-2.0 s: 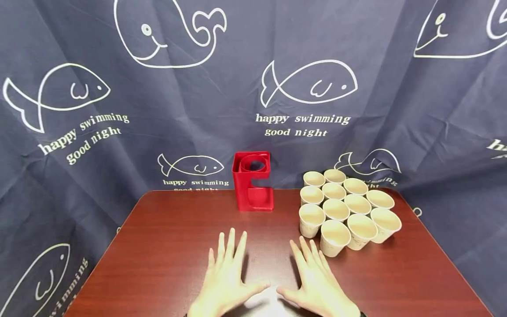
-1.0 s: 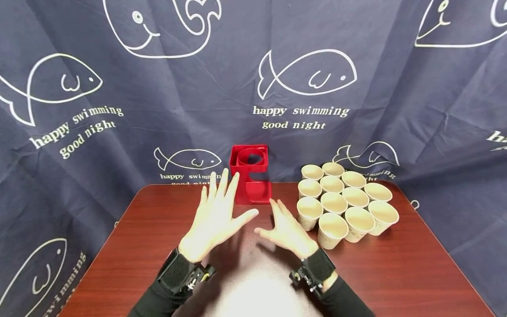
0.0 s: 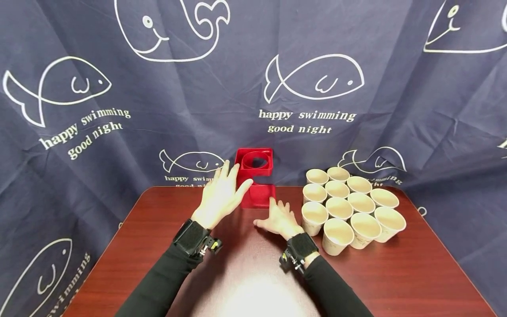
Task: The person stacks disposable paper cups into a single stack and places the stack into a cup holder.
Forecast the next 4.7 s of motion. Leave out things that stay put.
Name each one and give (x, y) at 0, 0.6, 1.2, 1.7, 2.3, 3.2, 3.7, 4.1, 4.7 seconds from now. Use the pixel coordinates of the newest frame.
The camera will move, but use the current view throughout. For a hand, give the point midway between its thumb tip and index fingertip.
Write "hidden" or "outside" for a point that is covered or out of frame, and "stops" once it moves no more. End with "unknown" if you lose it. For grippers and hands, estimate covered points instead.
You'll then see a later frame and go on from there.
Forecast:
red plastic cup holder: (256, 177) (255, 178) (252, 188) (250, 197) (246, 209) (242, 215) stops
left hand: (240, 174) (237, 175) (230, 182) (228, 193) (224, 208) (218, 214) (217, 255) (241, 270) (261, 274)
right hand: (260, 212) (264, 213) (267, 219) (265, 231) (264, 243) (260, 249) (273, 257) (285, 260) (287, 268)

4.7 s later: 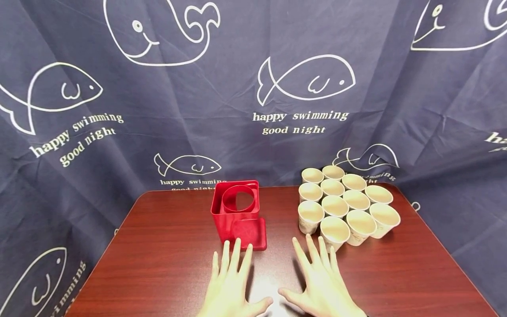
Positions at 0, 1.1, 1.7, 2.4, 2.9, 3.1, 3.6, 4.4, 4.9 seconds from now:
white paper cup: (311, 217) (311, 217) (311, 217) (311, 217) (311, 217) (311, 214) (310, 215) (294, 230) (285, 244)
white paper cup: (334, 232) (334, 232) (334, 232) (334, 232) (334, 232) (334, 232) (336, 234) (335, 243) (336, 245)
left hand: (259, 275) (268, 278) (283, 261) (299, 221) (308, 212) (313, 213) (310, 211) (296, 230) (287, 246)
right hand: (285, 268) (288, 269) (298, 258) (329, 234) (340, 236) (336, 242) (338, 251) (330, 259) (328, 248)

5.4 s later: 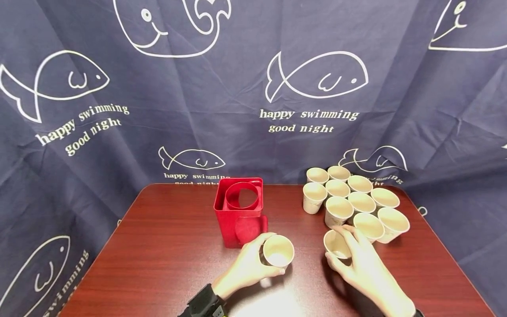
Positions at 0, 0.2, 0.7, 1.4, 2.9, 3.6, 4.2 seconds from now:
white paper cup: (277, 253) (274, 256) (274, 263) (270, 269) (273, 265) stops
white paper cup: (337, 246) (333, 241) (310, 241) (282, 251) (278, 261) stops
left hand: (280, 256) (277, 260) (277, 271) stops
right hand: (329, 244) (325, 241) (301, 242) (270, 257) (265, 269) (264, 270) (274, 264)

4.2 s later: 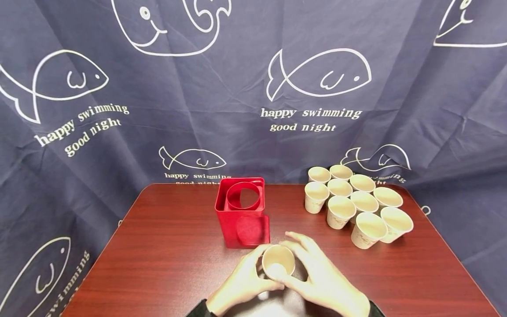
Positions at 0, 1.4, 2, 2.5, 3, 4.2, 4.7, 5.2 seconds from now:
white paper cup: (368, 230) (368, 230) (366, 229) (364, 232) (362, 235) (342, 234) (324, 235) (303, 237)
right hand: (276, 265) (361, 224) (361, 226) (363, 224) (357, 226) (336, 228) unknown

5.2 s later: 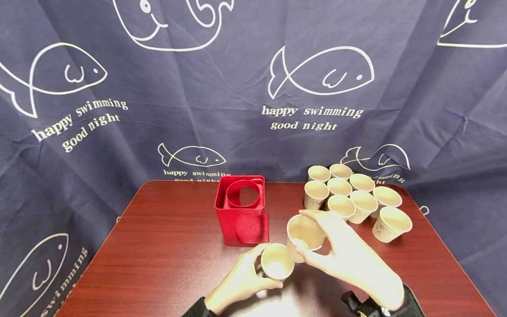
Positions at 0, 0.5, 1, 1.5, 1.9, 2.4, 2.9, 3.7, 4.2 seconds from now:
white paper cup: (304, 236) (288, 246) (282, 252) (279, 258) stops
right hand: (296, 238) (280, 251) (272, 260) (269, 263) (267, 266) (266, 268) (282, 263) (372, 202) (414, 206)

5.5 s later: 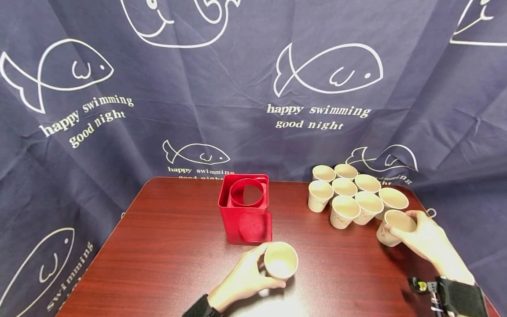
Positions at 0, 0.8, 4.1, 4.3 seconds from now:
white paper cup: (395, 227) (404, 223) (287, 252) (284, 255)
right hand: (400, 221) (405, 216) (281, 258) (276, 262)

